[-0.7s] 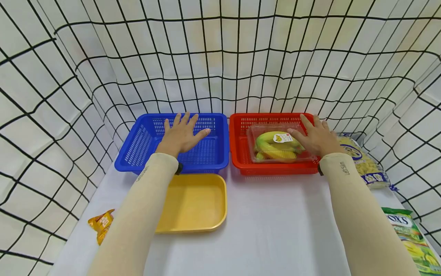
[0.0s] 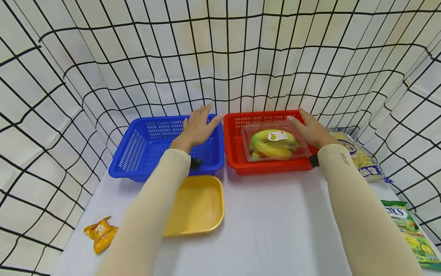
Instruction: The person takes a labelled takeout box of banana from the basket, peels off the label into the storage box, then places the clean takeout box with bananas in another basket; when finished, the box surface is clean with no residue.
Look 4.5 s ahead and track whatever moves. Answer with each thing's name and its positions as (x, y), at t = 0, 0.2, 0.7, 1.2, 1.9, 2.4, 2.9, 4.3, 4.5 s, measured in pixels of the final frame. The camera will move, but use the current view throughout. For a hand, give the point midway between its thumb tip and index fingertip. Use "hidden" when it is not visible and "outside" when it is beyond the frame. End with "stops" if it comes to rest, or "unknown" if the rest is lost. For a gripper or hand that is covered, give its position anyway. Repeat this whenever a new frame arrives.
left hand: (209, 109) (218, 107) unknown
right hand: (284, 112) (286, 110) (290, 113) (288, 118) (284, 133) stops

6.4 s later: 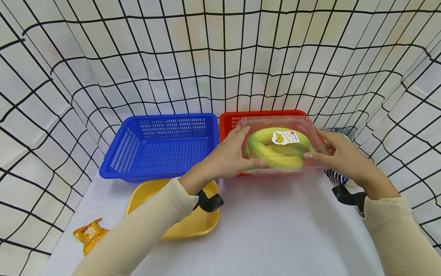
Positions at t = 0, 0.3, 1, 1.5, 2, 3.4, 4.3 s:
clear plastic box of bananas: (280, 146) (284, 157) (288, 181) (286, 197) (281, 203) (277, 204) (277, 204)
white banana label sticker: (285, 137) (288, 149) (294, 172) (292, 189) (287, 196) (282, 198) (282, 197)
left hand: (249, 144) (248, 156) (250, 183) (248, 199) (247, 206) (244, 208) (243, 209)
right hand: (298, 142) (304, 153) (312, 178) (311, 194) (305, 201) (298, 202) (298, 202)

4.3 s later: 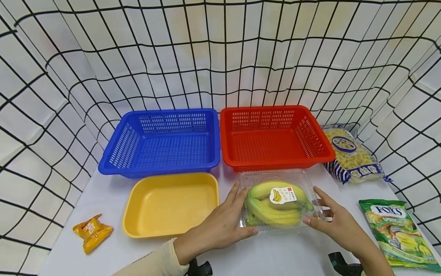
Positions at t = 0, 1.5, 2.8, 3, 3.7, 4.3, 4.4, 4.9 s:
right hand: (299, 200) (287, 179) (282, 189) stops

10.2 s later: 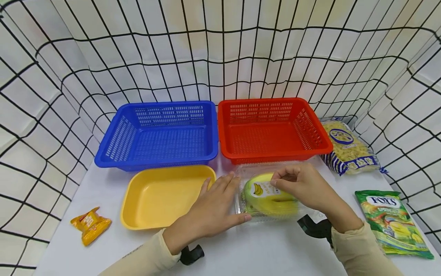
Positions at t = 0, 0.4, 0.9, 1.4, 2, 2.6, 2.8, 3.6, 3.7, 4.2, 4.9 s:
white banana label sticker: (265, 189) (236, 186) (210, 189) (203, 194) (199, 200) (199, 202) (198, 203) (201, 203) (201, 203) (204, 200) (203, 194)
left hand: (235, 195) (202, 186) (146, 179) (126, 183) (125, 188) stops
right hand: (264, 183) (235, 182) (210, 185) (202, 188) (198, 192) (197, 193) (197, 193) (197, 194) (197, 194) (197, 193) (195, 189)

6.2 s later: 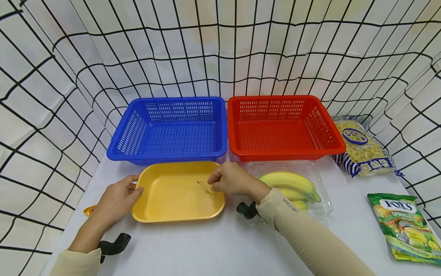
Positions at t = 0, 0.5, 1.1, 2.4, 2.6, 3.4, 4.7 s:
clear plastic box of bananas: (287, 192) (287, 192) (287, 192) (287, 192) (287, 192) (287, 192) (272, 180)
left hand: (135, 182) (135, 182) (134, 178) (249, 198) (250, 198) (251, 198) (231, 188)
right hand: (202, 186) (201, 184) (215, 173) (303, 178) (303, 183) (304, 189) (295, 175)

